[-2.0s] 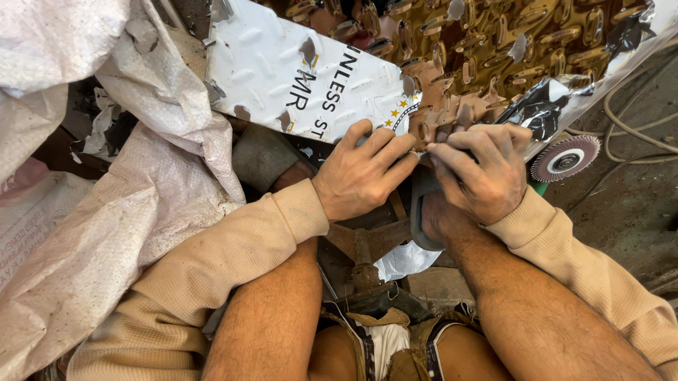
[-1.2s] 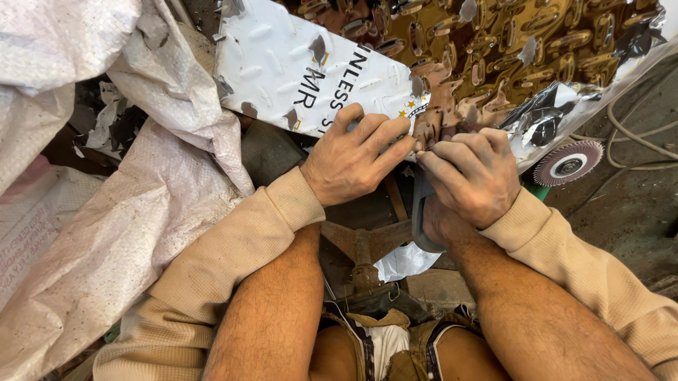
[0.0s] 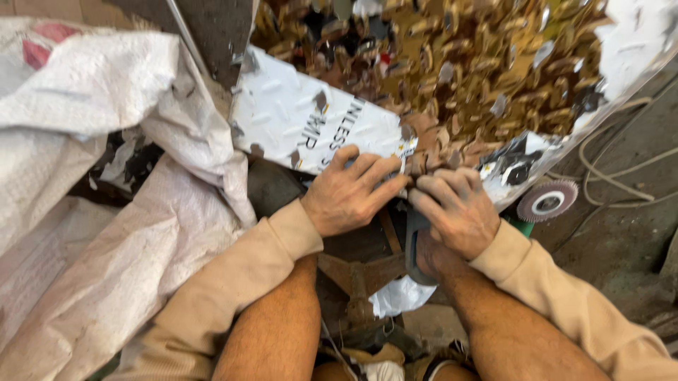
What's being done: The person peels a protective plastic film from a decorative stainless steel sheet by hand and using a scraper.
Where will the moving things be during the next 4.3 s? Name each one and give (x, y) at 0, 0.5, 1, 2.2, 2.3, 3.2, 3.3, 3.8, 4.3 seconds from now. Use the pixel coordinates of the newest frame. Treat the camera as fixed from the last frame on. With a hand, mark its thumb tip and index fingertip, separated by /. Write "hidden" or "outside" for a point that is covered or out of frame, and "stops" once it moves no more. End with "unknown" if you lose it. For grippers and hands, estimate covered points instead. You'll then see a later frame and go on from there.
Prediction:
gold embossed stainless steel sheet: (445, 79) (437, 92) (435, 93) (456, 77) (456, 80) (446, 104) (447, 104) (457, 91) (461, 87)
left hand: (400, 185)/(409, 173) (400, 184)/(415, 176) (396, 180)/(407, 176) (416, 171)/(453, 123) (417, 171)/(451, 127) (453, 154)/(457, 145) (449, 156)/(454, 144) (379, 158)/(409, 157) (382, 156)/(416, 155)
right hand: (426, 209)/(409, 191) (445, 191)/(444, 196) (404, 191)/(411, 189) (451, 153)/(455, 151) (449, 155)/(465, 154) (461, 161)/(464, 150) (460, 162)/(465, 150) (460, 164)/(459, 150) (454, 163)/(462, 163)

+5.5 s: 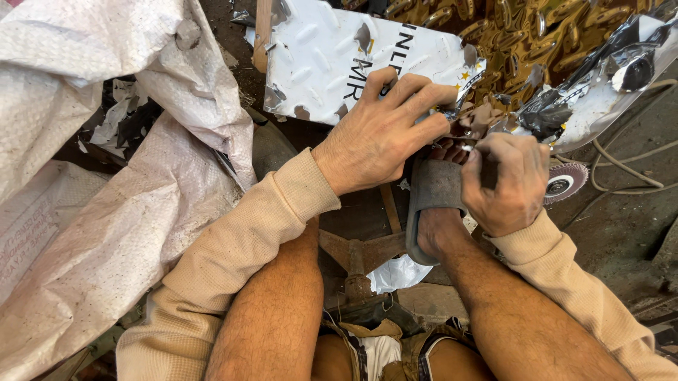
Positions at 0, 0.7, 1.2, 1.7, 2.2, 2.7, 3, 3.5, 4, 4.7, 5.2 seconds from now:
gold embossed stainless steel sheet: (482, 51) (487, 52) (487, 42) (493, 32) (476, 23) (493, 15) (497, 12) (498, 13) (503, 6) (500, 7) outside
wide piece of printed protective film: (397, 58) (397, 58) (400, 60) (326, 91) (169, 167) (356, 63) (430, 55) (352, 65) (353, 63) (425, 39) (62, 185)
crumpled dark wad of film: (543, 114) (543, 114) (553, 64) (562, 55) (548, 61) (556, 61) (555, 62) (555, 63) (556, 61) (550, 60) (547, 53)
left hand: (406, 129)/(435, 125) (420, 126)/(451, 125) (459, 97)/(446, 117) (309, 125)/(294, 161) (293, 211)/(260, 175) (442, 66)/(436, 73) (398, 59)/(429, 38) (429, 53)/(433, 58) (451, 40)/(445, 56) (411, 24)/(411, 45) outside
right hand: (479, 150)/(486, 144) (490, 131)/(494, 135) (528, 85)/(516, 94) (518, 73)/(512, 83) (501, 81)/(504, 86) (496, 80)/(502, 87) (491, 84)/(501, 88) (493, 85)/(502, 91) (492, 83)/(502, 90) (483, 85)/(492, 87) (480, 80)/(499, 67)

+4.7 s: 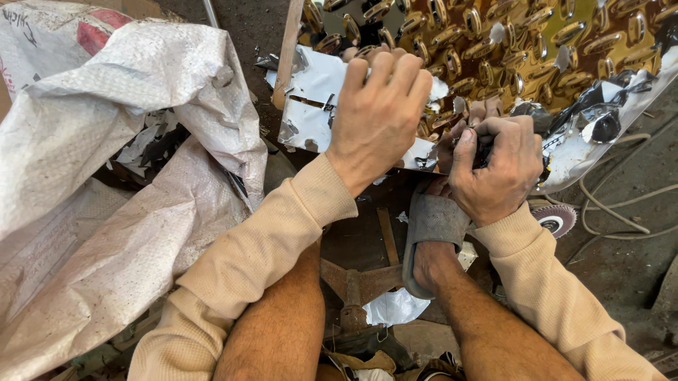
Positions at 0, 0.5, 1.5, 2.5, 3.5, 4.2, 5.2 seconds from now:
gold embossed stainless steel sheet: (487, 69) (463, 55) (477, 80) (460, 90) (451, 98) (444, 98) (441, 103)
wide piece of printed protective film: (424, 90) (100, 190) hidden hidden hidden hidden hidden
narrow strip of printed protective film: (312, 127) (312, 127) (312, 127) (352, 136) (326, 131) (324, 133) (350, 140)
left hand: (412, 78)/(411, 94) (62, 174)/(70, 161) (167, 166)/(157, 131) (442, 165)/(438, 174) (400, 155)/(387, 161) (408, 156)/(404, 165) (292, 150)/(297, 164)
right hand: (473, 131)/(482, 133) (472, 126)/(487, 117) (431, 168)/(448, 151) (490, 171)/(498, 176) (430, 173)/(434, 171) (439, 179)/(429, 163) (415, 205)/(404, 201)

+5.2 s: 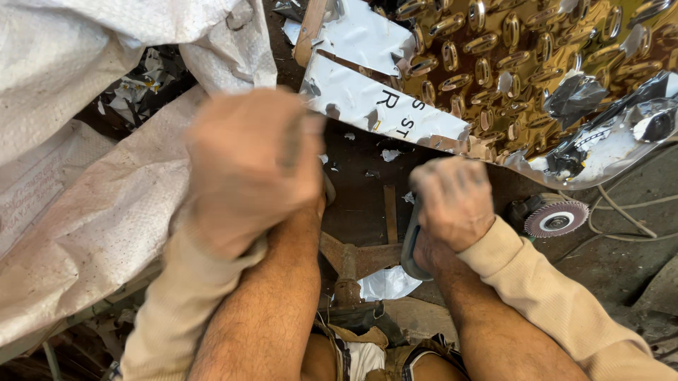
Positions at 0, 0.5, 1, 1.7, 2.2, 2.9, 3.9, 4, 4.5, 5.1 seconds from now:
gold embossed stainless steel sheet: (493, 69) (493, 69) (489, 62) (482, 61) stops
narrow strip of printed protective film: (381, 109) (381, 109) (401, 116) (400, 117) (399, 122) (397, 120) (370, 99) (372, 99) (367, 98) (356, 93)
left hand: (312, 112)/(315, 129) (395, 125)/(396, 117) (393, 114)/(413, 100) (392, 112)/(409, 106) (389, 115)/(408, 108) (391, 113)/(409, 108) (437, 130)/(425, 136) (444, 136)/(433, 141) (432, 124)/(433, 128) (411, 127)/(428, 121)
right hand: (430, 184)/(419, 179) (423, 165)/(426, 158) (438, 125)/(443, 120) (442, 120)/(445, 117) (433, 126)/(436, 127) (434, 138)/(445, 119) (456, 130)/(465, 123) (462, 132)/(469, 122) (463, 135)/(471, 126) (441, 126)/(451, 119)

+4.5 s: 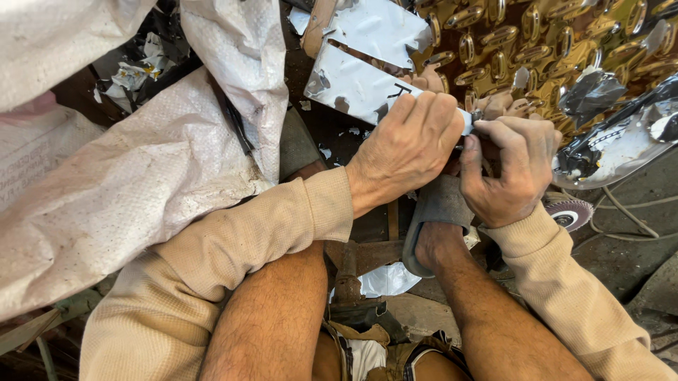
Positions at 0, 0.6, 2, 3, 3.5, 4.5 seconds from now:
gold embossed stainless steel sheet: (500, 61) (502, 58) (509, 64) (512, 61) (518, 57) (517, 60)
narrow strip of printed protective film: (381, 93) (369, 88) (373, 92) (374, 87) (364, 81) (362, 85)
left hand: (446, 122)/(445, 126) (423, 125)/(442, 119) (470, 111)/(458, 119) (469, 110)/(472, 107) (437, 107)/(446, 110) (460, 116)/(450, 115)
right hand: (476, 134)/(483, 125) (454, 124)/(463, 118) (508, 132)/(520, 120) (517, 130)/(516, 117) (508, 127)/(511, 111) (502, 124)/(508, 111)

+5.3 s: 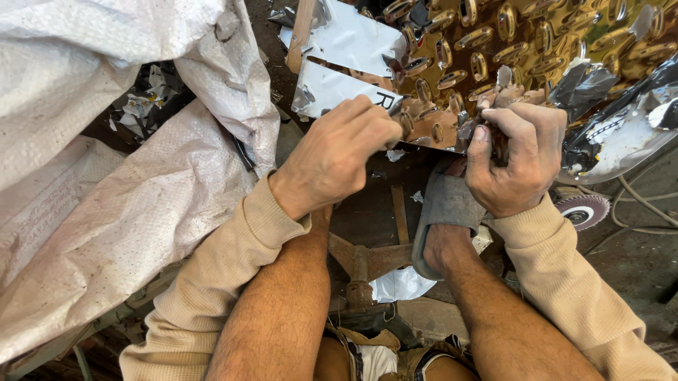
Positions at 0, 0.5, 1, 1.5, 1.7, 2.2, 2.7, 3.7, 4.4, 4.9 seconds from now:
gold embossed stainless steel sheet: (493, 64) (478, 59) (471, 62) (466, 57) (466, 57) (466, 57) (466, 56) (458, 55) (466, 57) (469, 55)
narrow strip of printed protective film: (355, 93) (318, 95) (313, 90) hidden hidden hidden hidden hidden hidden hidden
left hand: (356, 134)/(390, 143) (311, 118)/(312, 105) (330, 120)/(322, 138) (138, 119)/(113, 77) (191, 114)/(184, 110) (322, 71)/(294, 46) (289, 44)/(303, 59) (380, 85)/(391, 63) (373, 59)/(393, 56) (343, 69)/(376, 60)
right hand: (486, 126)/(492, 112) (484, 126)/(490, 113) (487, 126)/(491, 114) (488, 127)/(493, 116) (489, 125)/(491, 115) (486, 127)/(492, 114) (488, 126)/(490, 115) (431, 91)/(446, 71) (434, 96)/(442, 75) (434, 96)/(443, 77)

